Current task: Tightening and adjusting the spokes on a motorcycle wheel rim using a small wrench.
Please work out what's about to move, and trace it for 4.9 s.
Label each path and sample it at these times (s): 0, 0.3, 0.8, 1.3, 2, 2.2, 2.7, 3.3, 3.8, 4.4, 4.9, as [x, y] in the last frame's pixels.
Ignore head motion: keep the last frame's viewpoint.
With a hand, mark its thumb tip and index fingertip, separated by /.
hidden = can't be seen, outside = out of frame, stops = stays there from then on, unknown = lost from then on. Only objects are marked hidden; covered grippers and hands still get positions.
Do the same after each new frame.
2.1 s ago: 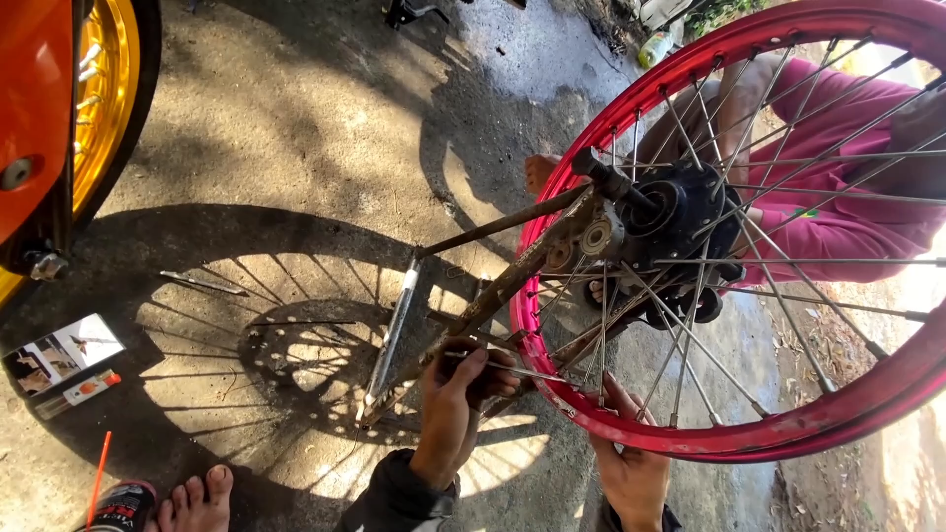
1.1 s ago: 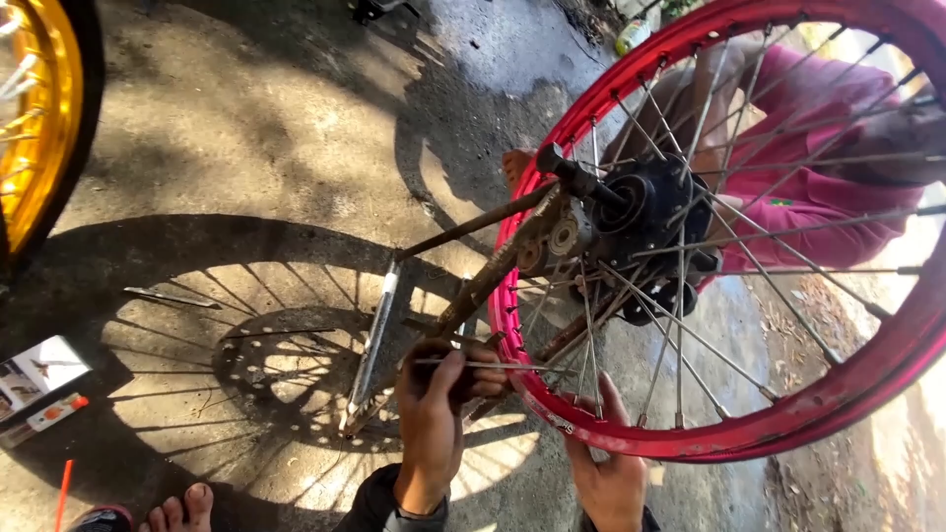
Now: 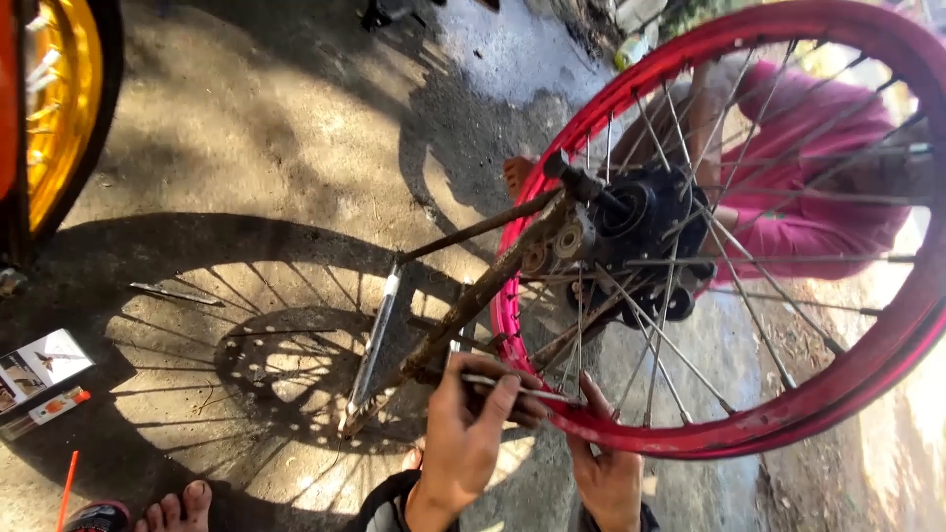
small metal spoke wrench: [526, 390] [566, 399] [513, 378] [518, 391] [565, 431] [541, 424] [522, 378] [516, 368] [535, 371] [535, 378] [514, 381]
left hand: [514, 383]/[511, 376] [576, 408]/[566, 383] [470, 366]/[470, 358] [491, 392]/[484, 380] [591, 439]/[589, 448] [553, 446]/[556, 423] [491, 361]/[494, 356] [476, 350]/[478, 343] [503, 349]/[510, 344] [496, 352]/[509, 333] [474, 364]/[483, 362]
right hand: [567, 429]/[584, 383] [575, 427]/[583, 379] [568, 430]/[593, 383] [566, 431]/[589, 389] [568, 420]/[592, 385] [557, 417]/[585, 381] [575, 430]/[598, 392] [568, 420]/[595, 385] [581, 431]/[596, 410] [587, 433]/[603, 413] [576, 429]/[588, 413]

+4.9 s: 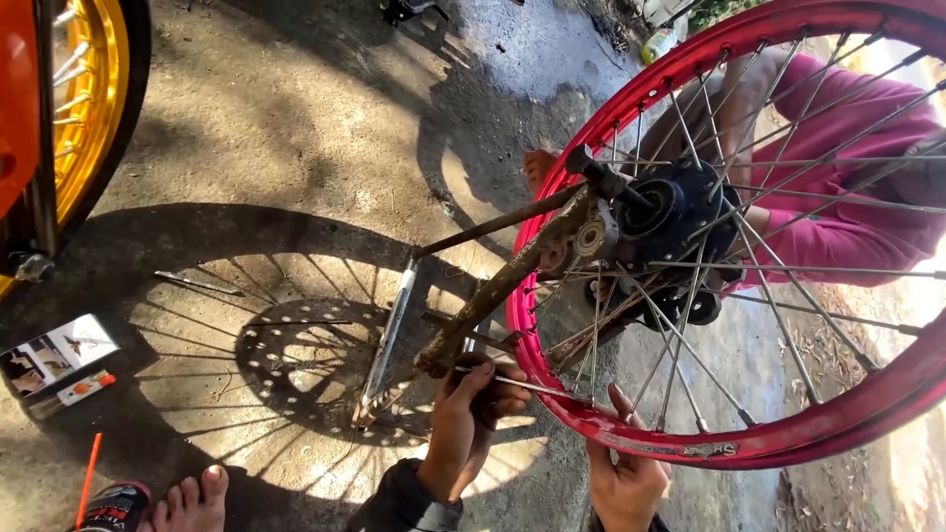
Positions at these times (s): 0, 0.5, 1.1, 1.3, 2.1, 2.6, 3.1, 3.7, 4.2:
small metal spoke wrench: [523, 384] [535, 394] [515, 379] [517, 382] [536, 379] [532, 376] [510, 362] [573, 402] [547, 373]
left hand: [484, 367]/[493, 365] [518, 390]/[516, 378] [469, 366]/[471, 361] [482, 367]/[490, 362] [508, 364]/[518, 352] [505, 356]/[511, 355] [476, 359]/[482, 363] [570, 402]/[566, 398] [535, 374]/[533, 370]
right hand: [586, 434]/[597, 418] [587, 438]/[592, 415] [566, 420]/[599, 381] [577, 430]/[606, 398] [591, 439]/[603, 417] [595, 434]/[605, 416] [595, 429]/[605, 411] [564, 423]/[599, 384] [567, 418]/[591, 379]

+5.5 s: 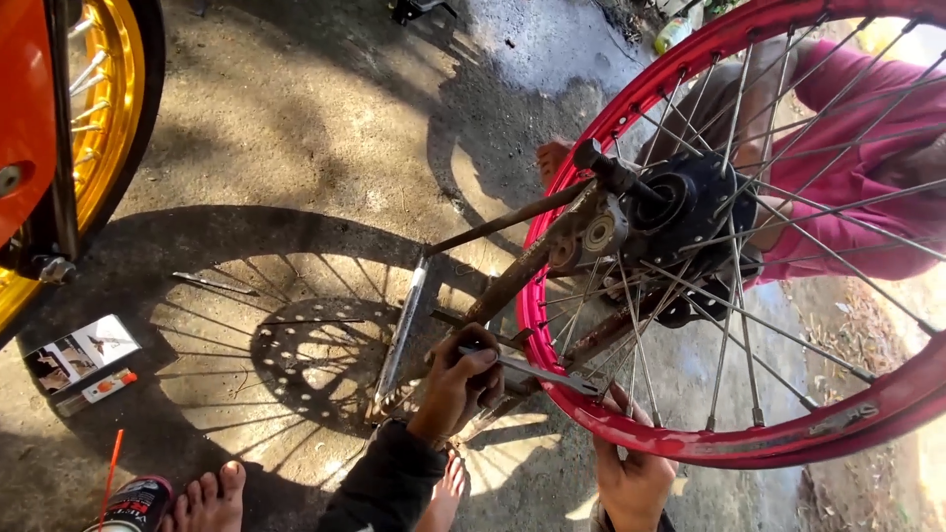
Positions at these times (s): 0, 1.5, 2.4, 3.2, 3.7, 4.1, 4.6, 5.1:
small metal spoke wrench: [532, 369] [523, 366] [554, 381] hidden hidden [530, 394] [532, 392] [506, 363]
left hand: [492, 358]/[494, 353] [485, 350]/[487, 351] [521, 365]/[519, 367] [484, 357]/[482, 341] outside/[342, 40] [488, 378]/[490, 380] [496, 381]/[497, 385] [474, 357]/[478, 361]
right hand: [593, 429]/[613, 399] [577, 422]/[616, 377] [599, 440]/[615, 412] [589, 413]/[609, 378] unknown

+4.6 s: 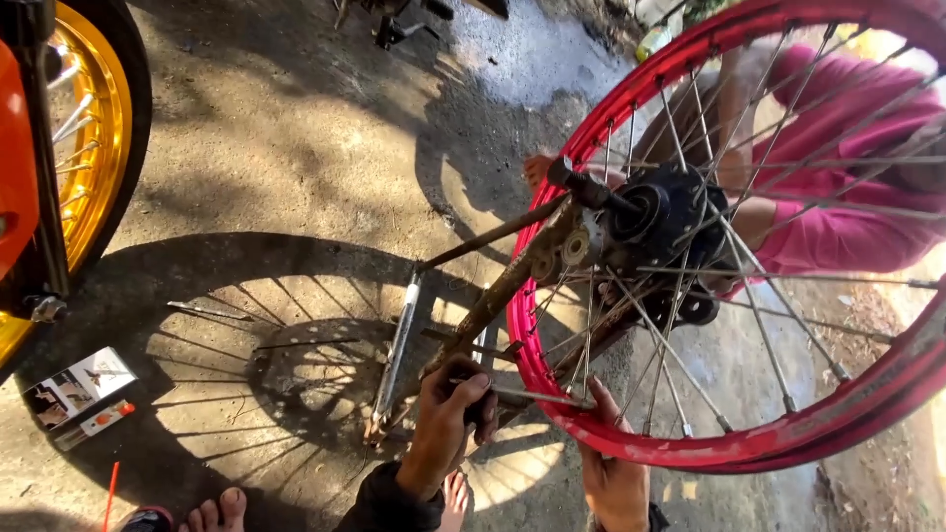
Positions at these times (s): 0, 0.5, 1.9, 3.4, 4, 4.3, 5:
small metal spoke wrench: [520, 393] [493, 365] [538, 372] [551, 408] [557, 386] [559, 386] [522, 373]
red spoked motorcycle wheel: [715, 232] [714, 225] [713, 225] [707, 208] [701, 218] [698, 215] [705, 221]
left hand: [485, 384]/[486, 388] [462, 361]/[466, 365] [503, 349]/[502, 353] [538, 418]/[528, 408] [520, 367]/[519, 368] [528, 368]/[536, 383] [497, 377]/[500, 375]
right hand: [578, 437]/[595, 389] [583, 432]/[604, 387] [590, 438]/[606, 395] [588, 427]/[610, 393] [603, 434]/[625, 394] [602, 436]/[623, 392] [600, 439]/[613, 410]

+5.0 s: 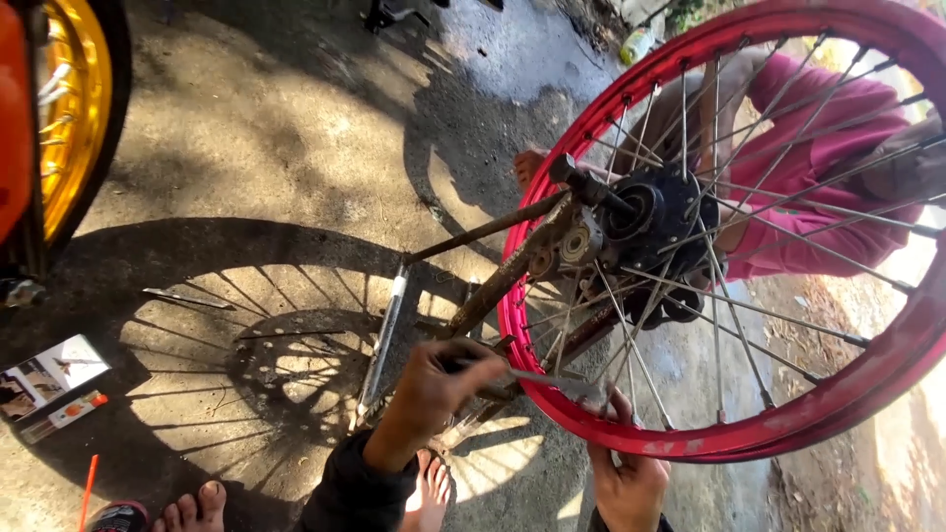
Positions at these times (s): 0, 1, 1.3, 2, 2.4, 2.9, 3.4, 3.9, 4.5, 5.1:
small metal spoke wrench: [523, 375] [528, 387] [534, 381] [500, 367] [496, 369] [510, 381] [511, 382] [512, 382] [581, 408] [508, 372]
left hand: [498, 379]/[501, 377] [504, 388]/[503, 387] [510, 381]/[510, 374] [486, 384]/[487, 369] [464, 364]/[469, 365] [484, 376]/[484, 379] [605, 407]/[601, 391] [479, 373]/[479, 382] [581, 404]/[577, 381] [478, 358]/[480, 357]
right hand: [592, 437]/[605, 409] [570, 429]/[606, 389] [567, 430]/[602, 390] [564, 420]/[603, 382] [552, 414]/[566, 385] [556, 411]/[579, 371] [564, 409]/[568, 366] [561, 416]/[585, 373] [572, 415]/[580, 374] [562, 420]/[592, 380]

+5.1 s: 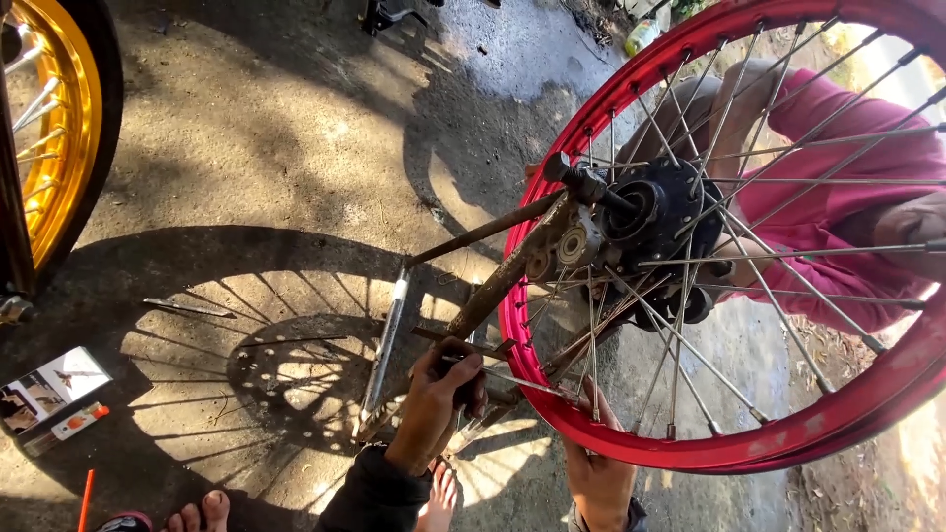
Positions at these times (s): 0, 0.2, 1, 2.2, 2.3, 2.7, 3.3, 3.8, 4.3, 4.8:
small metal spoke wrench: [507, 377] [520, 383] [545, 388] [520, 383] [520, 384] [536, 407] [512, 384] [522, 384] [576, 410] [536, 383]
left hand: [477, 362]/[479, 362] [486, 368]/[488, 371] [511, 371]/[512, 378] [479, 374]/[477, 375] [479, 373]/[478, 373] [525, 430]/[516, 425] [500, 389]/[495, 391] [491, 374]/[486, 371] [592, 457]/[577, 446] [497, 369]/[495, 376]
right hand: [564, 425]/[593, 384] [573, 432]/[598, 389] [595, 436]/[613, 404] [579, 428]/[596, 411] [580, 431]/[595, 417] [571, 427]/[588, 405] [575, 424]/[594, 396] [578, 430]/[609, 398] [573, 431]/[603, 392] [585, 433]/[603, 412]

